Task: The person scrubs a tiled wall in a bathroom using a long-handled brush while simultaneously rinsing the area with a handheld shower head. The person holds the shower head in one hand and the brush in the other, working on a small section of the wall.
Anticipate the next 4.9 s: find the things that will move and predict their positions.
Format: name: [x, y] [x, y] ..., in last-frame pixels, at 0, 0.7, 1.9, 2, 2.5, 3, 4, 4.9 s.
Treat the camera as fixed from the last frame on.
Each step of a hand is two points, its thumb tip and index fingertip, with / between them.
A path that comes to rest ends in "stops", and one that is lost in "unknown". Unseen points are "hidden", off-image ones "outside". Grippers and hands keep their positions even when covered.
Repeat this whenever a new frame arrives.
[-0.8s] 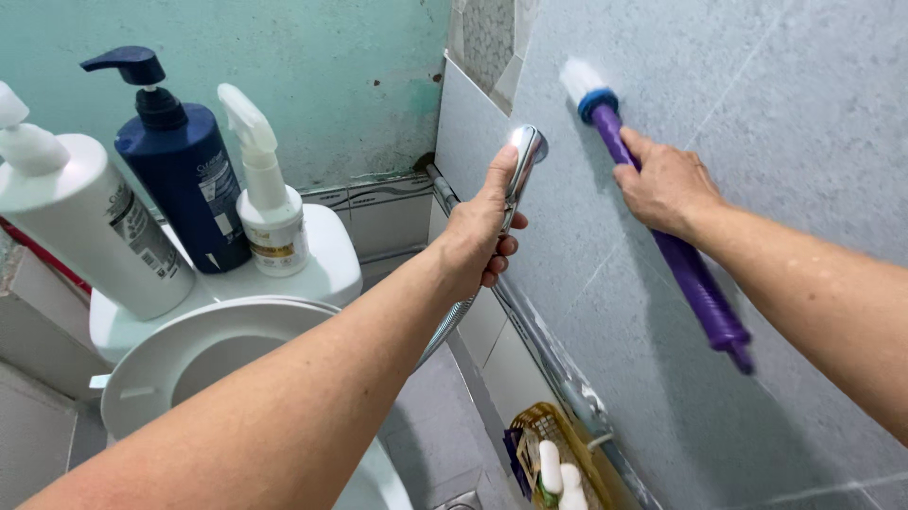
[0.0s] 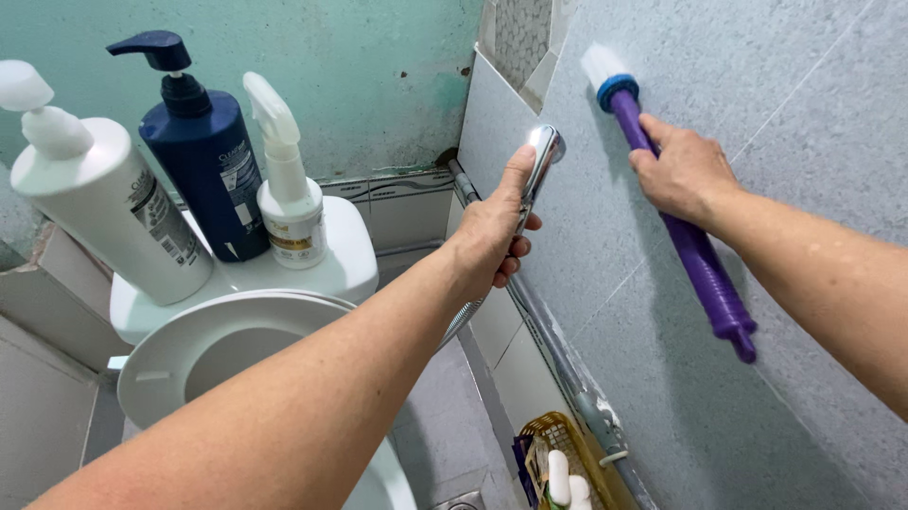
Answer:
purple long-handled brush with white bristles: [672, 210] [694, 298] [723, 370] [752, 421] [733, 417] [724, 383] [747, 476] [757, 481]
chrome handheld shower head: [533, 181] [586, 235] [619, 301] [623, 305] [638, 317] [636, 324] [637, 349] [671, 377]
left hand: [525, 149]/[537, 228] [580, 208]/[583, 286] [617, 279]/[610, 356] [619, 281]/[612, 357] [633, 293]/[623, 372] [634, 300]/[625, 378] [632, 327]/[619, 406] [668, 357]/[645, 433]
right hand: [638, 156]/[641, 115] [639, 247]/[630, 211] [682, 313]/[684, 265] [675, 335]/[664, 293] [679, 345]/[677, 300] [687, 331]/[692, 280] [671, 389]/[662, 343] [718, 411]/[724, 362]

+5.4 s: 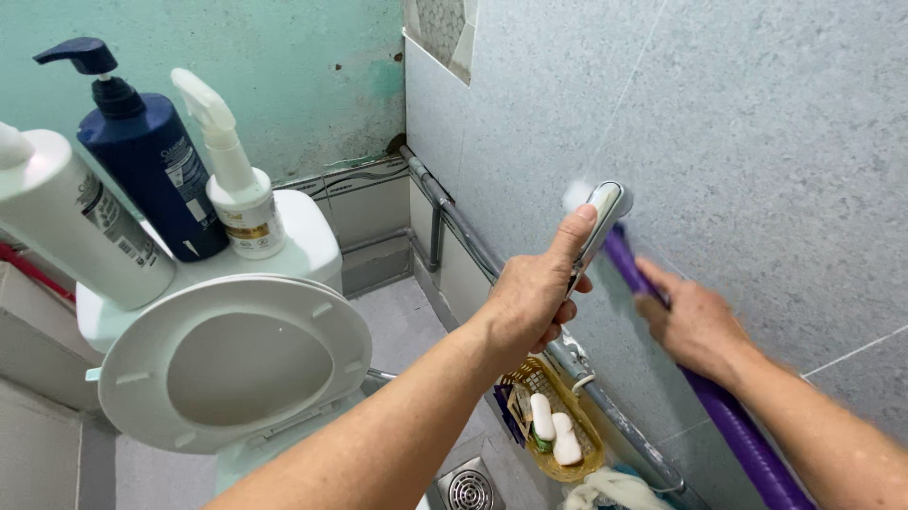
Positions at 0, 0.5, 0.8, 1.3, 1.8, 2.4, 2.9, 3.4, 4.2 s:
purple long-handled brush with white bristles: [692, 363] [693, 365] [697, 374] [692, 356] [681, 283] [682, 328] [676, 322] [652, 243] [650, 262]
chrome handheld shower head: [593, 235] [597, 231] [606, 234] [597, 228] [529, 204] [499, 237] [527, 255] [500, 202] [502, 206]
left hand: [584, 211]/[584, 293] [589, 207]/[592, 289] [599, 209]/[602, 292] [587, 205]/[592, 286] [516, 179]/[537, 255] [485, 211]/[504, 284] [515, 232]/[527, 308] [489, 176]/[508, 248] [488, 178]/[510, 253]
right hand: [635, 287]/[635, 244] [639, 292]/[644, 240] [646, 300]/[649, 257] [635, 285]/[635, 247] [649, 239]/[658, 196] [623, 265]/[618, 230] [612, 260]/[609, 223] [612, 203]/[607, 168] [605, 221]/[607, 182]

